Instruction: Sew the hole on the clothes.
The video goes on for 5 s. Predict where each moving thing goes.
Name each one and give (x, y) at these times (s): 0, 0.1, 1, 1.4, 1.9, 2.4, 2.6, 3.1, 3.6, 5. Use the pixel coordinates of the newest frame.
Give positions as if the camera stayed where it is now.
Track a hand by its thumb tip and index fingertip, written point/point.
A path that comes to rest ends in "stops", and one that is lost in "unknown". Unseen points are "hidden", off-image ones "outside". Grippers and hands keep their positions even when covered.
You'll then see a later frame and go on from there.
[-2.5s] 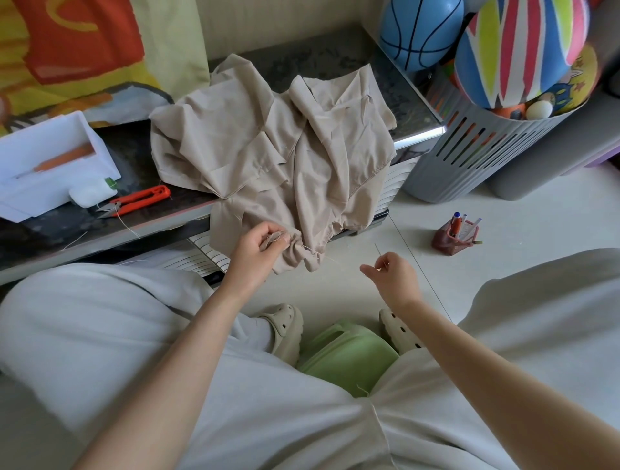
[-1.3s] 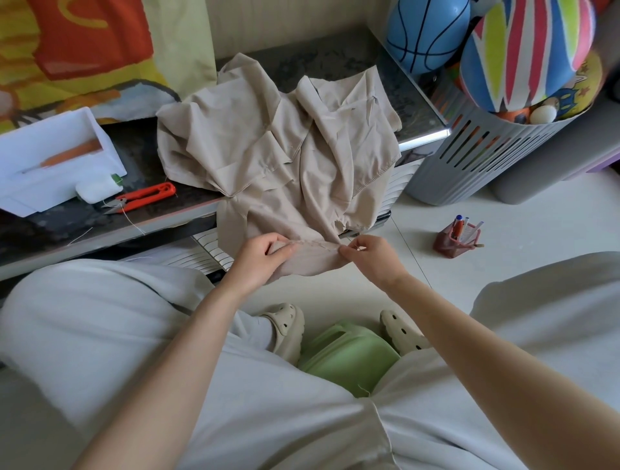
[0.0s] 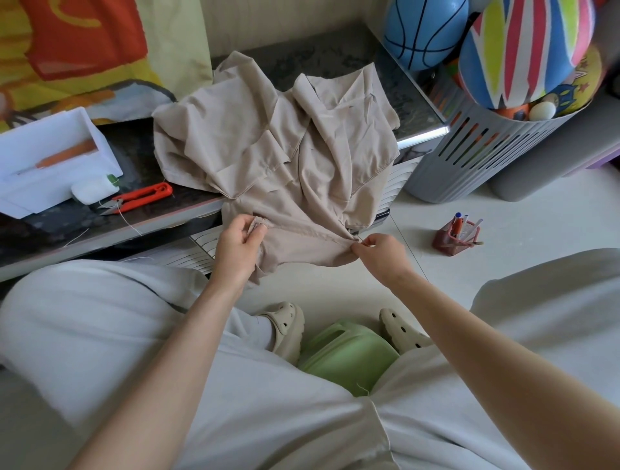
beige garment: (282, 157) (282, 157) (282, 157) (283, 158) (282, 158) (283, 159) (283, 158) (283, 160) (286, 163) (295, 167)
sewing needle with white thread: (366, 244) (367, 244) (363, 245) (355, 239) (356, 245) (346, 245) (344, 233) (363, 207) (417, 174) (316, 235)
left hand: (262, 225)/(265, 228) (264, 227)/(264, 218) (258, 215)/(264, 221) (242, 210)/(252, 213) (284, 229)/(283, 246) (310, 243)/(307, 244) (298, 235)/(298, 243) (291, 226)/(290, 231) (300, 231)/(298, 234) (306, 246)/(298, 249)
right hand: (358, 245)/(361, 256) (358, 245)/(361, 255) (355, 247)/(358, 255) (344, 241)/(349, 252) (346, 246)/(347, 255) (334, 246)/(339, 258) (334, 231)/(337, 241) (368, 216)/(350, 223) (418, 183)/(395, 186) (322, 232)/(315, 242)

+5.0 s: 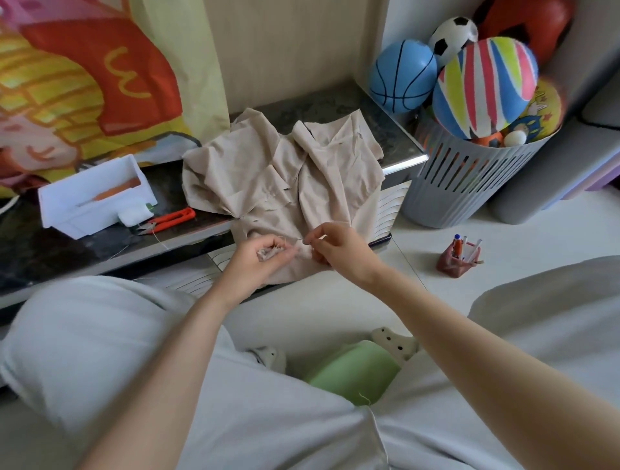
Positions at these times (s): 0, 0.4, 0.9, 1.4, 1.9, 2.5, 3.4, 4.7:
sewing needle with white thread: (308, 241) (302, 258) (300, 259) (301, 261) (298, 258) (297, 252) (301, 252) (310, 235)
left hand: (299, 249)/(294, 254) (290, 251)/(287, 256) (287, 249)/(285, 257) (289, 248)/(288, 257) (288, 249)/(289, 256) (288, 244)/(286, 256) (294, 252)/(295, 259) (294, 252)/(297, 254)
right hand: (314, 240)/(306, 246) (320, 260)/(308, 263) (313, 260)/(305, 265) (314, 261)/(306, 267) (313, 257)/(305, 263) (306, 255)/(299, 263) (304, 258)/(305, 264) (317, 225)/(319, 229)

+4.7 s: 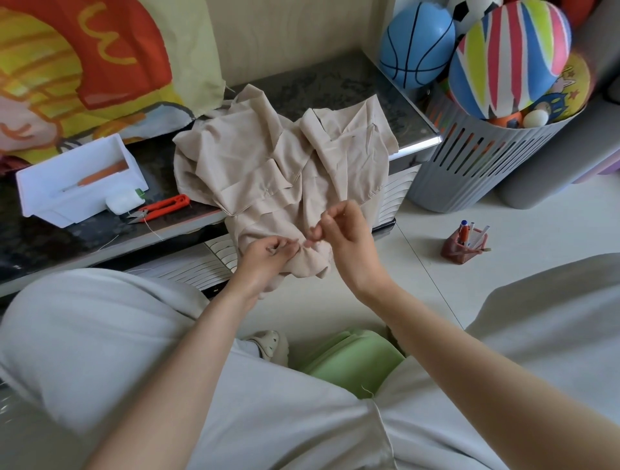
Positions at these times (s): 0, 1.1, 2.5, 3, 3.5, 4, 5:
sewing needle with white thread: (315, 228) (364, 248) (320, 256) (307, 255) (306, 255) (306, 254) (306, 246)
right hand: (323, 216)/(326, 222) (368, 255)/(363, 259) (321, 256)/(315, 259) (316, 256)/(314, 262) (319, 259)/(315, 265) (318, 258)/(314, 263) (315, 247)/(315, 259)

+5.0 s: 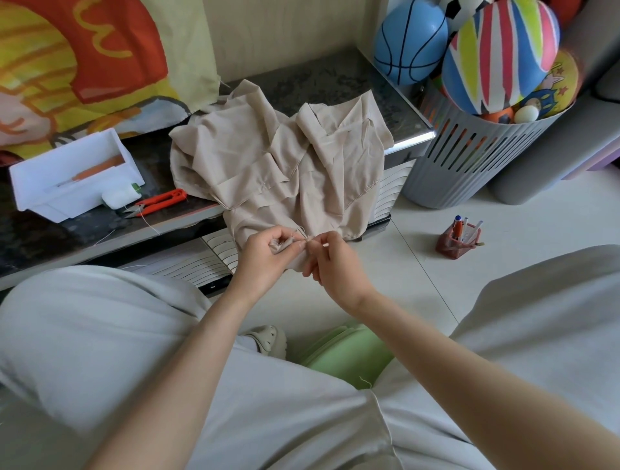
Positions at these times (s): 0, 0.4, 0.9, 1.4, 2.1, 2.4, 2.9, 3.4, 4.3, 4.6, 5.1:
sewing needle with white thread: (303, 238) (303, 242) (314, 231) (316, 234) (370, 218) (382, 230) (408, 244) (365, 243) (340, 264) (337, 242) (352, 240)
left hand: (302, 242)/(303, 241) (291, 232)/(288, 242) (308, 246)/(307, 248) (310, 252)/(308, 257) (294, 254)/(288, 258) (288, 253)/(287, 257) (285, 250)/(284, 255) (292, 246)/(292, 248) (304, 249)/(300, 253) (298, 250)/(297, 252) (295, 249)/(294, 251)
right hand: (313, 239)/(313, 250) (315, 251)/(303, 247) (319, 225)/(310, 227) (319, 225)/(317, 230) (364, 220)/(365, 224) (382, 231)/(376, 235) (407, 248)/(397, 248) (367, 244)/(360, 251) (342, 262)/(339, 270) (343, 239)/(340, 247) (361, 240)/(355, 247)

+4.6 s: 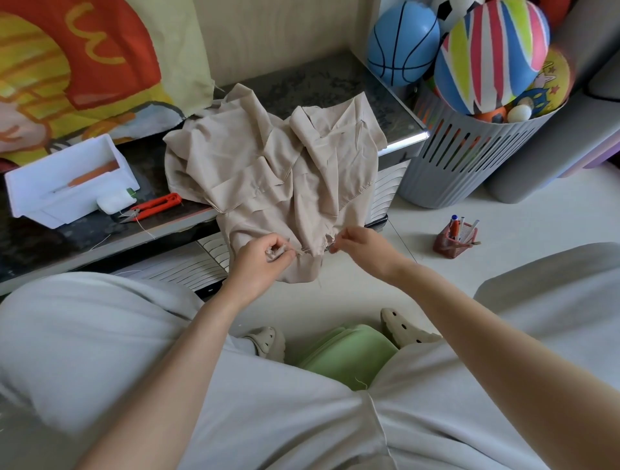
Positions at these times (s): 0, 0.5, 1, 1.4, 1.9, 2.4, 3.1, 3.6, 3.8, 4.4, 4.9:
sewing needle with white thread: (331, 243) (347, 242) (372, 220) (389, 242) (365, 225) (290, 237) (298, 240) stops
left hand: (292, 252)/(292, 254) (290, 251)/(288, 254) (286, 253)/(286, 255) (286, 252)/(282, 256) (288, 250)/(286, 255) (286, 241)/(281, 249) (278, 233)/(276, 244) stops
right hand: (337, 240)/(334, 249) (356, 241)/(350, 249) (376, 215)/(376, 213) (389, 246)/(387, 242) (370, 222)/(369, 222) (305, 235)/(298, 239) (309, 240)/(308, 247) (311, 241)/(310, 247) (312, 243)/(311, 246) (307, 243)/(305, 245) (312, 244)/(311, 243)

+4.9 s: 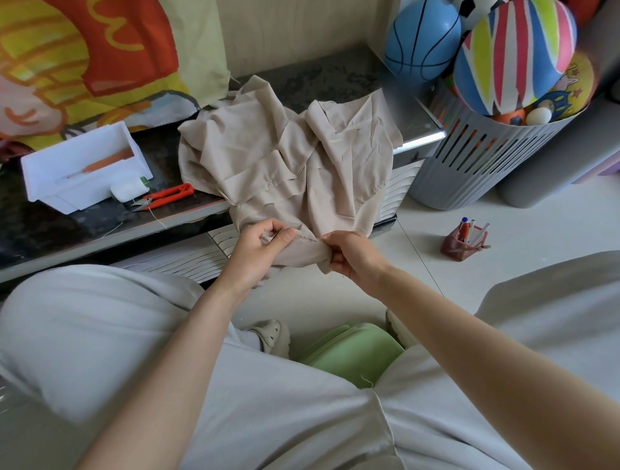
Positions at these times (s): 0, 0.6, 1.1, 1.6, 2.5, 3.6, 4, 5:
sewing needle with white thread: (311, 238) (311, 238) (307, 231) (304, 233) (295, 235) (354, 258) (331, 224) (297, 240)
left hand: (293, 224)/(291, 238) (293, 224)/(292, 236) (299, 227)/(299, 237) (302, 235)/(305, 238) (299, 233)/(295, 247) (290, 227)/(283, 239) (291, 227)/(287, 235) (283, 226)/(284, 234)
right hand: (323, 240)/(322, 239) (314, 245)/(317, 243) (306, 241)/(304, 241) (309, 239)/(300, 244) (299, 236)/(297, 236) (368, 262)/(367, 264) (347, 231)/(340, 233) (314, 241)/(311, 249)

